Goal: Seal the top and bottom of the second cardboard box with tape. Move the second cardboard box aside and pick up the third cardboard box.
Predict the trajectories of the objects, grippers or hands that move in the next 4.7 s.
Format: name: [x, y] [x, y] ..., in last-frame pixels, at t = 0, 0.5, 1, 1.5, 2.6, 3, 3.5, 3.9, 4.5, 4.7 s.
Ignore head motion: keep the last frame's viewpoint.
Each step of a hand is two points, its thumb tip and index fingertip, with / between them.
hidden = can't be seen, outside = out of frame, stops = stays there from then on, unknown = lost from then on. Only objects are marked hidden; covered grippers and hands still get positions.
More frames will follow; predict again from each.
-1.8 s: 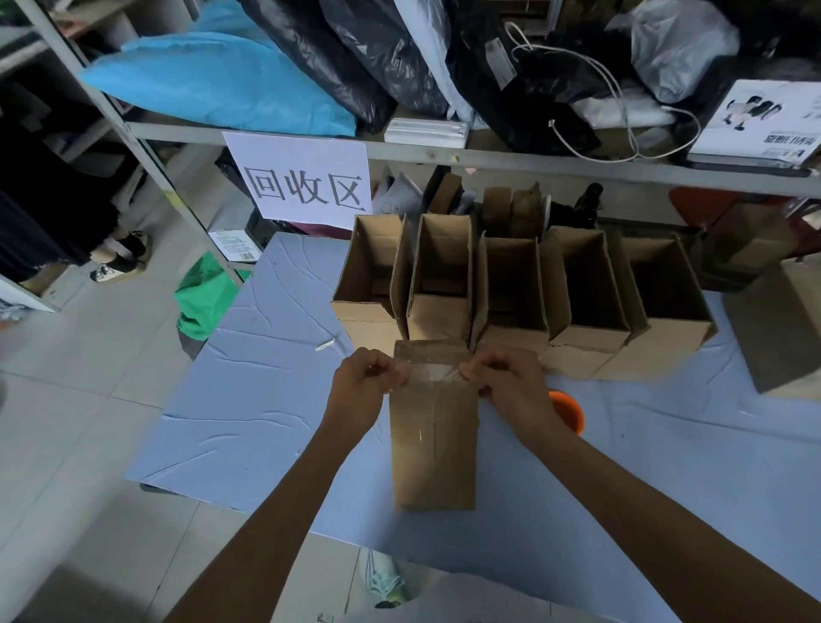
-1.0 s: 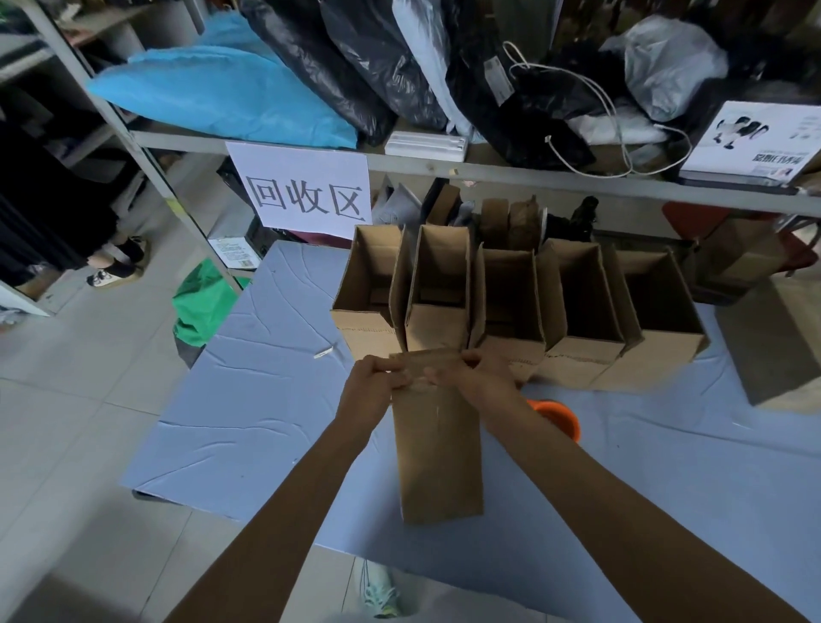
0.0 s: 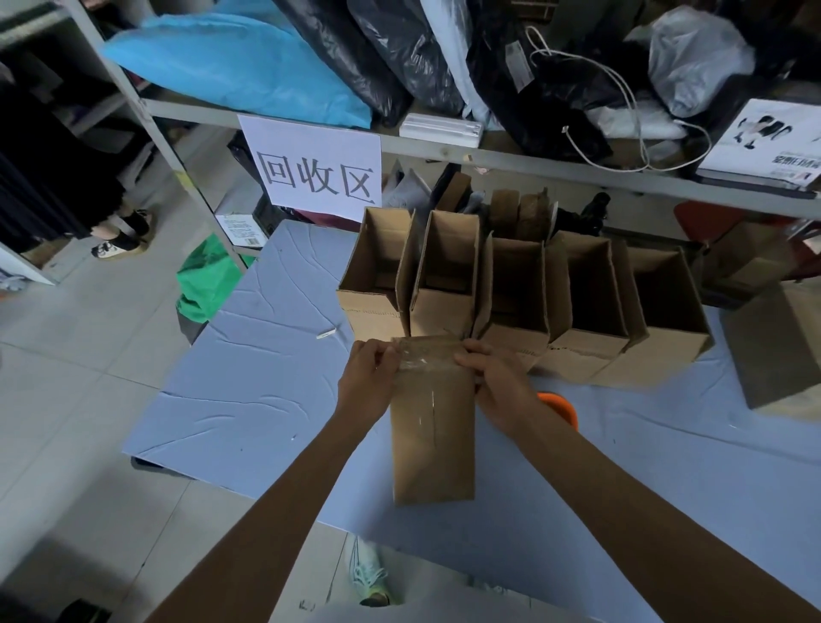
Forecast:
taped cardboard box: [432, 421] [428, 404] [435, 390] [497, 424] [755, 373] [709, 322] [717, 321] [726, 325] stops
brown cardboard box: [654, 317] [654, 317] [654, 317] [654, 317] [654, 317] [654, 317] [654, 317] [657, 316] [727, 373] [726, 438]
left hand: [390, 341]/[398, 351] [410, 347]/[380, 336] [415, 351]/[400, 349] [492, 411]/[472, 371] outside/[796, 361] [754, 340]/[721, 315] [749, 332]/[734, 310] [672, 342]/[674, 317] [744, 295]/[712, 262] [723, 365]/[685, 319]
right hand: [455, 358]/[453, 342] [442, 372]/[454, 365] [460, 376]/[467, 361] [533, 412]/[545, 390] outside [785, 332]/[792, 317] [785, 332]/[783, 318] [721, 320]/[728, 331] outside outside

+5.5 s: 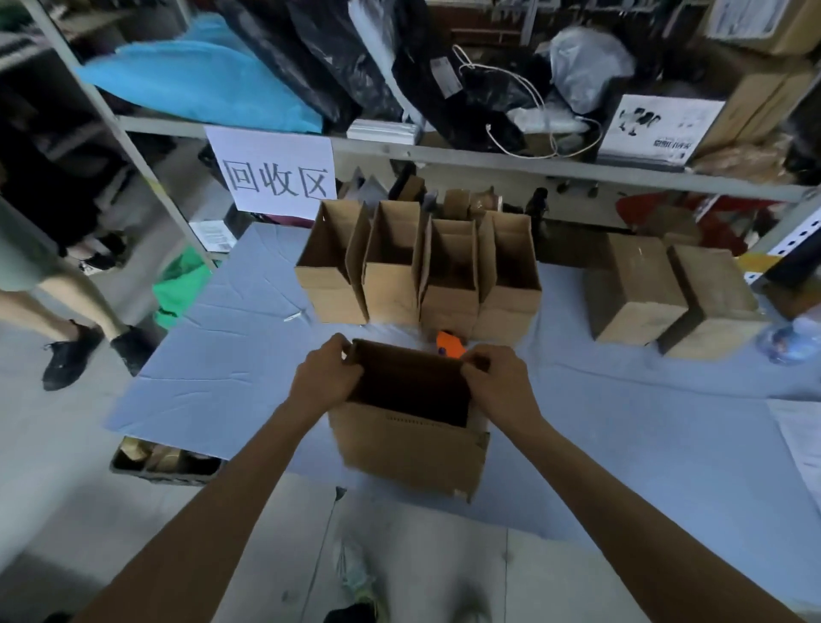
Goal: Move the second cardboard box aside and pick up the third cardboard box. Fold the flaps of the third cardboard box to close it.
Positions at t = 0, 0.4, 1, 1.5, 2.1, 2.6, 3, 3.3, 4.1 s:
brown cardboard box: [410, 417] [369, 375] [392, 375] stops
orange and blue tape dispenser: [450, 344] [450, 344] [450, 344] [450, 344] [450, 344] [450, 344] [450, 344] [450, 344] [480, 360]
left hand: [354, 361]/[350, 353] [304, 345]/[304, 337] [332, 335]/[336, 335] [339, 364]/[343, 344] [340, 357]/[344, 345] [346, 366]/[330, 335] [355, 363]/[337, 341] [353, 358]/[337, 345] [350, 355]/[341, 330]
right hand: [465, 365]/[455, 367] [418, 330]/[419, 327] [424, 340]/[434, 342] [430, 361]/[444, 335] [441, 362]/[436, 321] [445, 343]/[440, 327] [438, 349]/[442, 349] [438, 363]/[445, 345] [465, 365]/[470, 363]

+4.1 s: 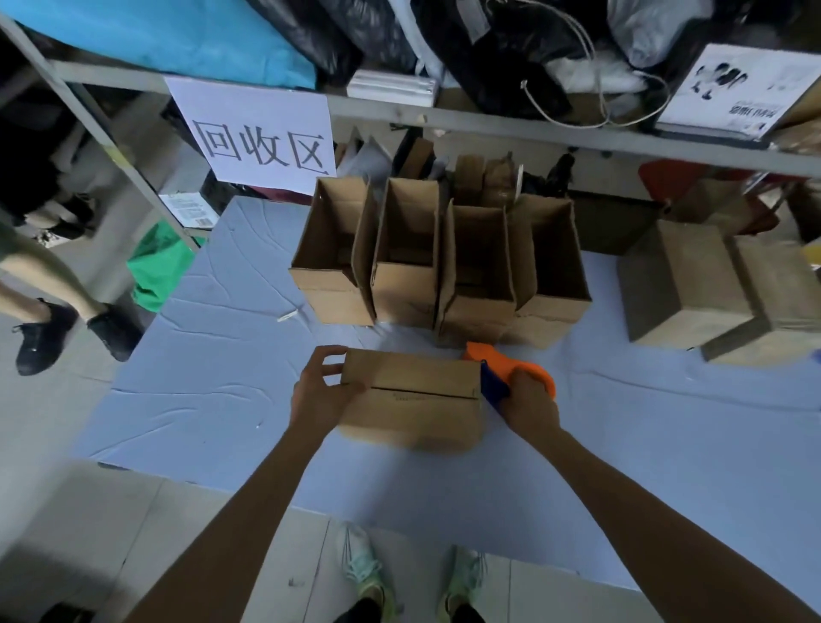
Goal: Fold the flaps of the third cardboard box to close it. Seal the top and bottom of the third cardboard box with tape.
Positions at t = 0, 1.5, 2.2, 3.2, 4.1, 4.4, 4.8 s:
brown cardboard box: [413, 398] [438, 408] [447, 415] [445, 423] [461, 424] stops
orange and blue tape dispenser: [508, 375] [608, 360] [569, 394] [493, 437] [487, 432] [477, 433] [442, 448]
left hand: [361, 381]/[349, 350] [503, 317]/[509, 281] [445, 411]/[450, 381] [435, 408]/[419, 367] [417, 374]/[431, 377] [405, 375]/[410, 385] [385, 387]/[396, 398]
right hand: [493, 384]/[498, 382] [568, 408]/[568, 403] [505, 390]/[517, 355] [472, 399]/[481, 349] [479, 408]/[483, 351] [464, 408]/[470, 349] [447, 409]/[454, 359]

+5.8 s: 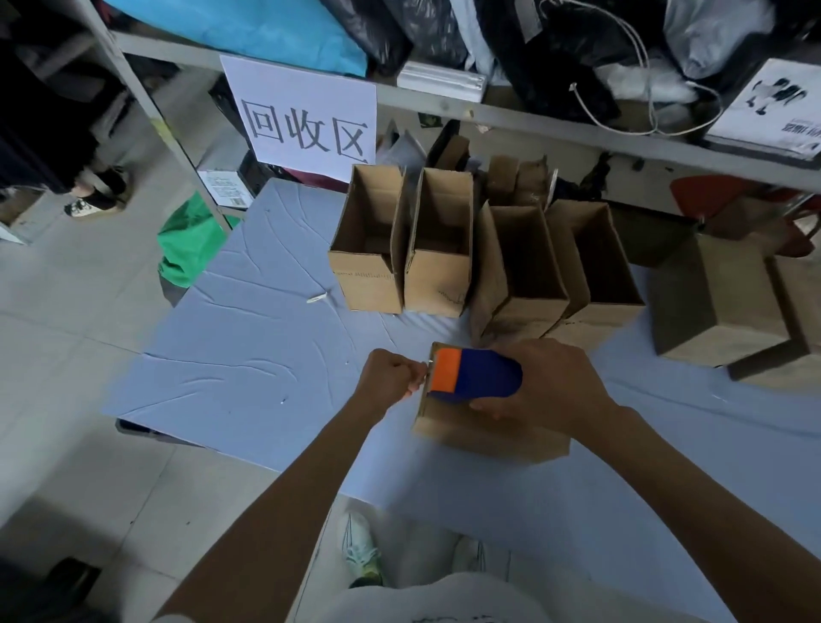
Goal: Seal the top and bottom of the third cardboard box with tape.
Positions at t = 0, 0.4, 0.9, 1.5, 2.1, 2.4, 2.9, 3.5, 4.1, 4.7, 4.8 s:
brown cardboard box: [490, 414] [490, 414] [490, 414] [490, 414] [499, 412] [499, 413] [444, 383] [449, 381] stops
orange and blue tape dispenser: [473, 375] [473, 374] [473, 378] [477, 384] [566, 410] [567, 409] [477, 359] [551, 373] [602, 382] [619, 398] [601, 396]
left hand: [409, 378]/[422, 382] [412, 386]/[418, 385] [428, 382]/[422, 389] [415, 380]/[421, 366] [425, 382]/[433, 372] [445, 378]/[431, 371] [411, 357]/[424, 351] [416, 355]/[427, 354] [473, 372]/[480, 363] stops
right hand: [467, 400]/[478, 347] [463, 400]/[475, 349] [457, 406]/[474, 357] [457, 398]/[472, 350] [523, 411]/[536, 365] [517, 405]/[533, 360] [454, 374]/[481, 337] [517, 384]/[528, 342] [551, 401]/[559, 356] [557, 412]/[568, 369] [539, 406]/[554, 365]

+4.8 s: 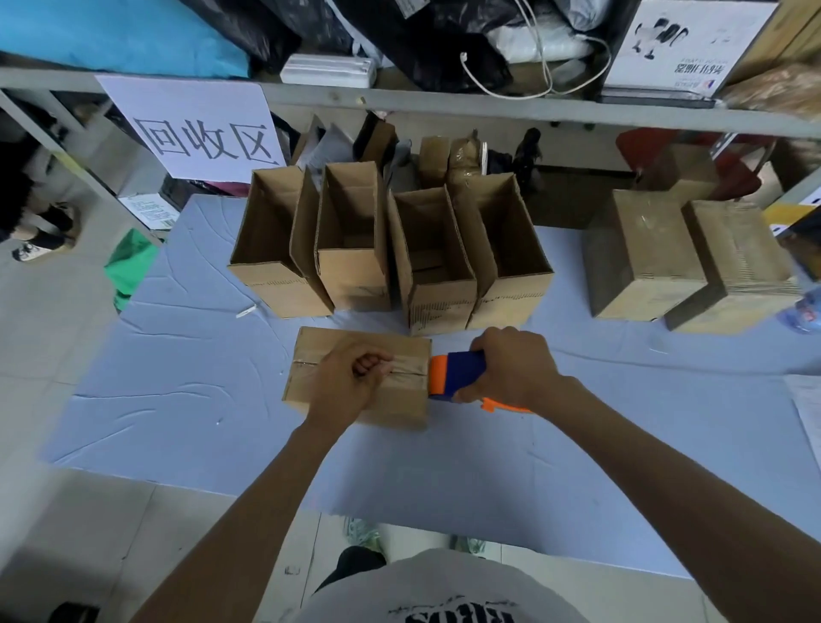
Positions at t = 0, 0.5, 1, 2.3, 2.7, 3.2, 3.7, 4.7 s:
brown cardboard box: [358, 378] [356, 376] [357, 377] [385, 386] [386, 387] [364, 399] [379, 409] [373, 415]
orange and blue tape dispenser: [472, 378] [484, 343] [484, 383] [477, 394] [477, 394] [477, 394] [477, 394] [480, 363]
left hand: [389, 364]/[391, 358] [385, 366]/[389, 358] [393, 375]/[390, 357] [354, 368]/[317, 361] [313, 362]/[314, 358] [379, 399]/[349, 330] [384, 407]/[343, 349] [425, 365]/[387, 319]
right hand: [452, 391]/[468, 347] [484, 377]/[492, 342] [430, 370]/[449, 385] [411, 374]/[450, 379] [437, 370]/[463, 380] [417, 362]/[436, 376] [412, 394]/[420, 356] [507, 397]/[495, 386]

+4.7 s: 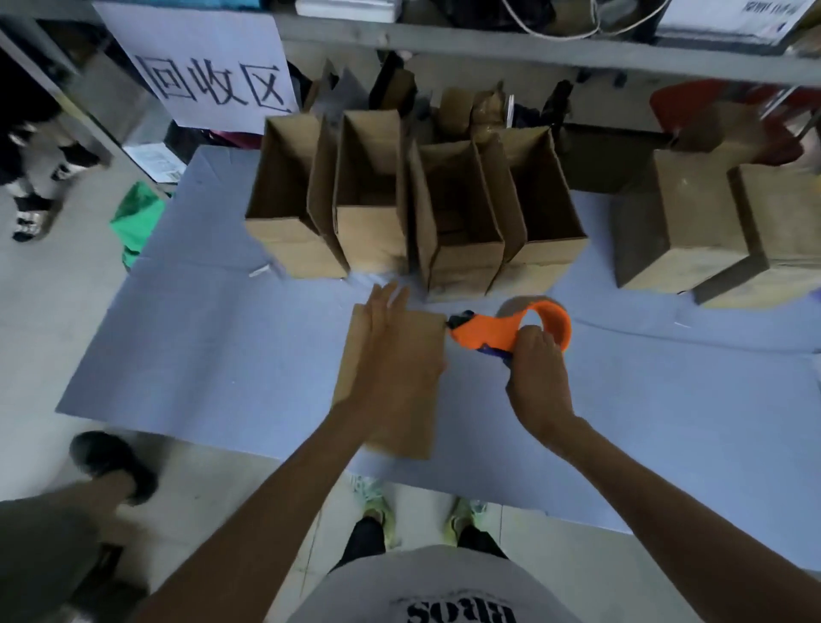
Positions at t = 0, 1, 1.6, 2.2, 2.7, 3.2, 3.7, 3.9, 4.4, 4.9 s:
brown cardboard box: [391, 380] [390, 386] [390, 386] [390, 386] [390, 386] [390, 386] [390, 386] [390, 386] [389, 387] [417, 395]
orange and blue tape dispenser: [511, 331] [497, 337] [492, 356] [527, 329] [556, 306] [546, 303] [540, 307] [539, 309] [536, 314] [536, 315]
left hand: [448, 332]/[408, 283] [409, 359]/[437, 355] [422, 335]/[429, 332] [417, 321]/[427, 327] [421, 305]/[422, 306] [427, 308]/[422, 305] [430, 313]/[423, 298] [422, 308]/[417, 291] [436, 312]/[389, 282] [460, 346]/[404, 309]
right hand: [527, 367]/[517, 356] [505, 361]/[509, 353] [483, 379]/[494, 321] [489, 349]/[493, 302] [529, 341]/[537, 292] [523, 335]/[528, 289] [520, 339]/[527, 294] [520, 339]/[527, 294] [514, 341]/[520, 295] [506, 339]/[512, 289]

